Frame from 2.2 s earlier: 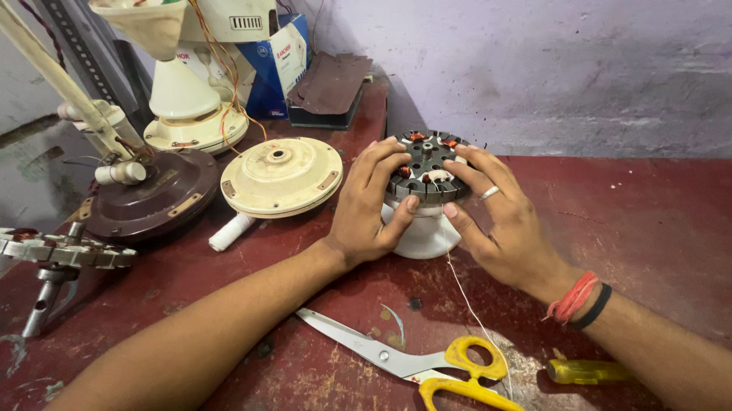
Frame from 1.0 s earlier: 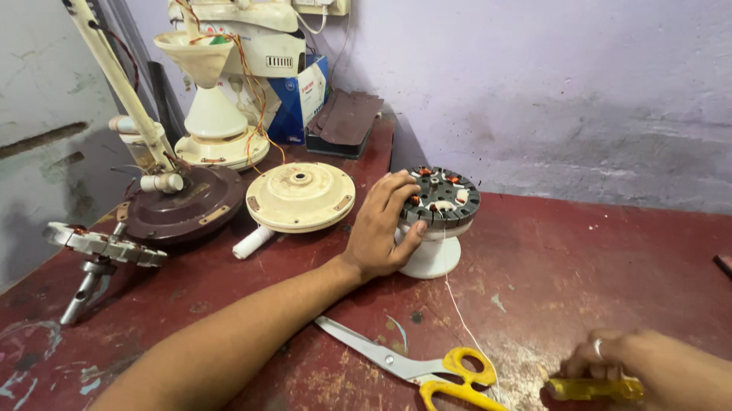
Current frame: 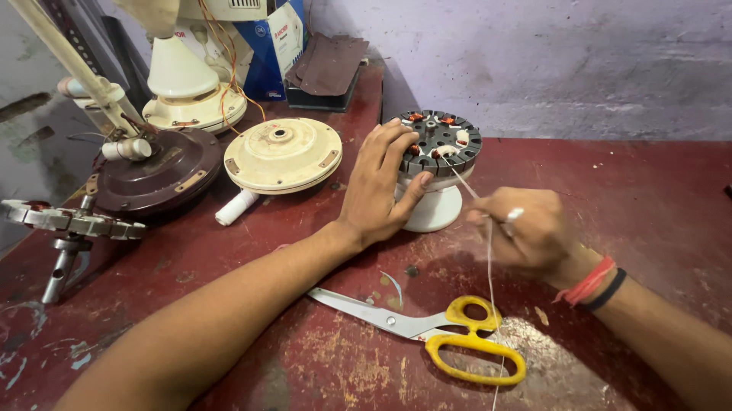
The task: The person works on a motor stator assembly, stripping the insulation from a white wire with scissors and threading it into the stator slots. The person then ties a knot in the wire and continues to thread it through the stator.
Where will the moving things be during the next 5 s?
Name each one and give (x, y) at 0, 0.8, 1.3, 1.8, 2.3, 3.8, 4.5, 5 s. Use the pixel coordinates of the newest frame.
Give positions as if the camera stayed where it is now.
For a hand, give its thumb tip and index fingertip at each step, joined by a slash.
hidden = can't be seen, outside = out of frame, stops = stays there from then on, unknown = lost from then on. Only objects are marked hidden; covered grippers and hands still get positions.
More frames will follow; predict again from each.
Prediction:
yellow-handled scissors: (403, 325) (403, 325) (403, 325) (403, 325) (403, 325) (403, 325) (314, 272) (260, 244)
white wire: (489, 257) (464, 255) (443, 271) (631, 75) (534, 26) (460, 245) (611, 188) (577, 222)
left hand: (427, 176)/(413, 134) (426, 187)/(418, 145) (442, 205)/(441, 172) (455, 169)/(440, 170) (360, 159)/(390, 155) (406, 79)/(412, 16) outside (296, 178)/(296, 132)
right hand: (467, 214)/(474, 214) (458, 280)/(449, 268) (427, 389)/(432, 368) outside/(718, 68) outside (442, 146)/(423, 109) outside unknown

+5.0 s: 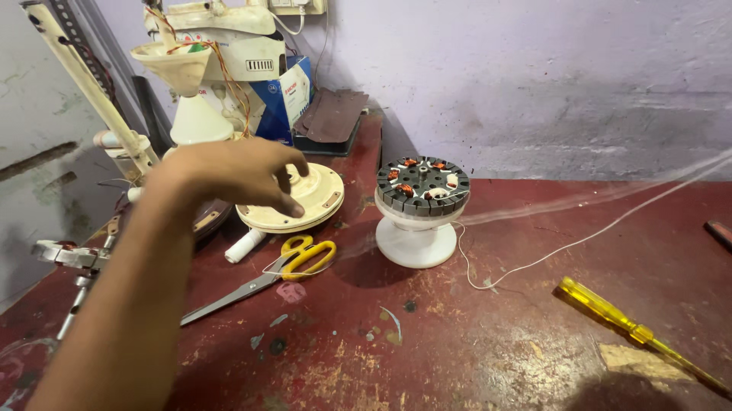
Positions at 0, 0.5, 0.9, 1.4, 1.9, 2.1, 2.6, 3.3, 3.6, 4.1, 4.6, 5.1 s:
white wire: (565, 255) (556, 273) (533, 278) (501, 295) (498, 288) stops
left hand: (301, 218)/(301, 175) (299, 260)/(284, 245) (302, 257)/(299, 259) (325, 199)/(335, 188) (403, 165)/(393, 156) (410, 178)/(400, 167) (413, 200)/(417, 192) (431, 181)/(434, 189) (417, 175)/(437, 184) (421, 171)/(425, 188) (415, 148)/(420, 164) (425, 162)/(426, 169)

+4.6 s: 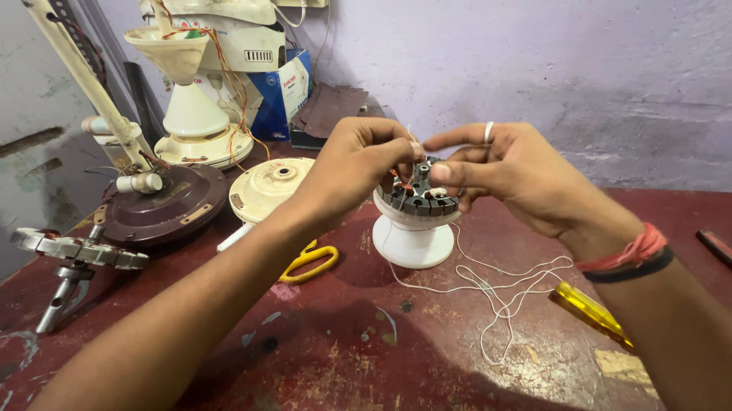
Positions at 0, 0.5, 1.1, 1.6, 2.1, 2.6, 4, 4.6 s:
white wire: (496, 291) (496, 291) (493, 295) (489, 295) (460, 287) (472, 285) (466, 290) (465, 288)
left hand: (416, 146)/(420, 163) (425, 161)/(426, 169) (437, 213)/(436, 219) (425, 249)/(426, 258) (438, 276)/(444, 276) (439, 275)/(449, 271) (438, 274)/(440, 275) (441, 269)/(448, 272)
right hand: (442, 173)/(431, 154) (444, 153)/(437, 150) (443, 206)/(440, 204) (493, 229)/(496, 231) (468, 270)/(460, 265) (466, 261)/(474, 260) (446, 273)/(447, 263) (459, 258)/(455, 261)

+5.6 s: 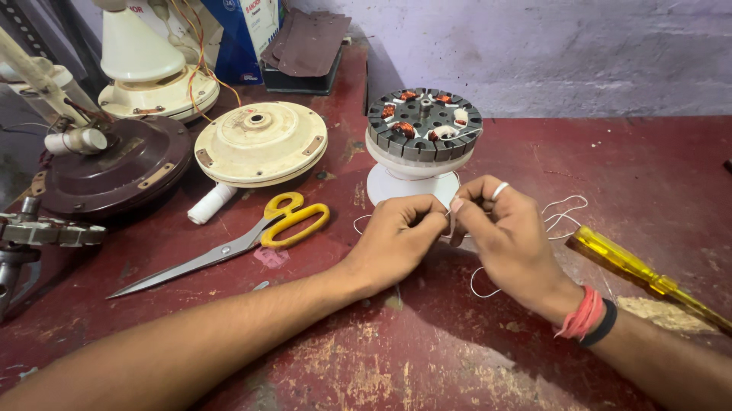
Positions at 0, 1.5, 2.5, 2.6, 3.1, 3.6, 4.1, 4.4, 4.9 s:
yellow-handled scissors: (236, 245) (248, 225) (518, 176) (510, 185) (477, 209) (477, 212) (482, 209) (480, 211) (477, 214)
white wire: (451, 228) (523, 222) (494, 239) (494, 238) (474, 233) (469, 233) (471, 233) (468, 234) (464, 234)
left hand: (445, 215)/(446, 232) (444, 199)/(449, 206) (420, 183)/(432, 189) (417, 183)/(428, 191) (422, 187)/(433, 191) (426, 195)/(431, 199) (417, 190)/(425, 188) stops
right hand: (459, 205)/(455, 210) (289, 228)/(281, 205) (548, 258)/(517, 179) (526, 279)/(509, 185) (474, 286)/(488, 215) (483, 288)/(486, 219) (490, 288)/(496, 221) (489, 291)/(489, 222) (485, 290)/(483, 223)

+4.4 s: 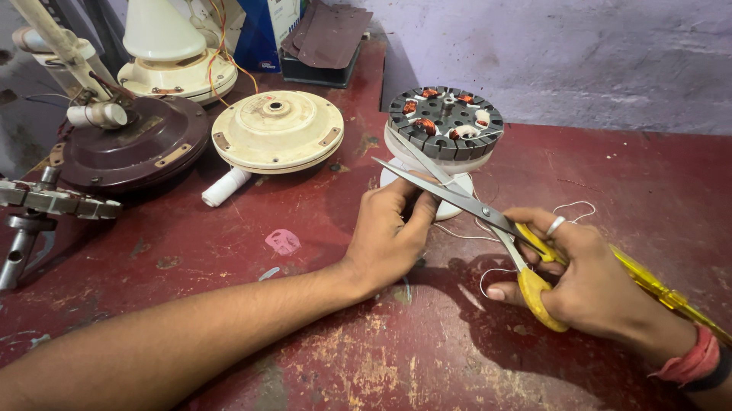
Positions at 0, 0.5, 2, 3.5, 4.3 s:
yellow-handled scissors: (491, 215) (488, 217) (486, 219) (485, 228) (530, 196)
white wire: (477, 236) (473, 236) (475, 235) (518, 222) (496, 238)
left hand: (431, 192)/(438, 191) (433, 191)/(436, 192) (425, 180)/(432, 184) (437, 206)/(440, 206) (417, 172)/(423, 187)
right hand: (492, 295)/(496, 227) (489, 293)/(491, 227) (486, 308)/(490, 222) (501, 318)/(497, 242) (528, 280)/(514, 203)

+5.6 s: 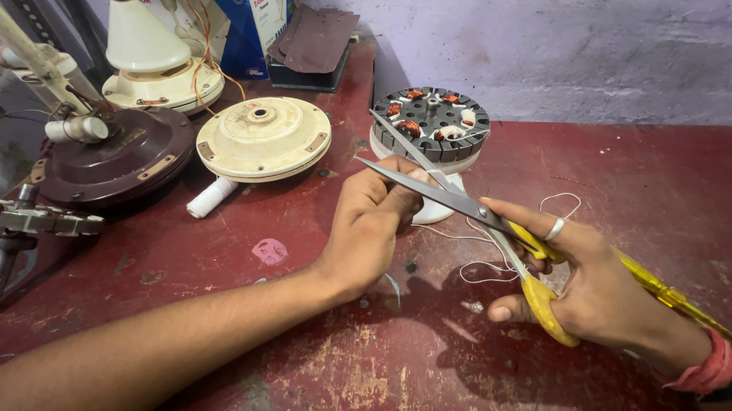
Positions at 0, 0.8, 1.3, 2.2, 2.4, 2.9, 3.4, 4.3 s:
yellow-handled scissors: (487, 216) (482, 220) (471, 226) (467, 240) (456, 246) (463, 239) stops
white wire: (478, 236) (473, 238) (521, 223) (516, 229) (508, 232) (516, 229) stops
left hand: (419, 182)/(433, 190) (428, 186)/(434, 202) (424, 184)/(432, 205) (410, 182)/(421, 189) (405, 184)/(420, 181) (418, 184)/(421, 201) (414, 187)/(404, 203) (414, 187)/(406, 193)
right hand: (490, 317)/(483, 208) (490, 311)/(477, 218) (526, 298)/(465, 236) (561, 280)/(438, 262) (538, 289)/(434, 272) (545, 297)/(447, 264) (485, 332)/(457, 244) (493, 318)/(458, 252)

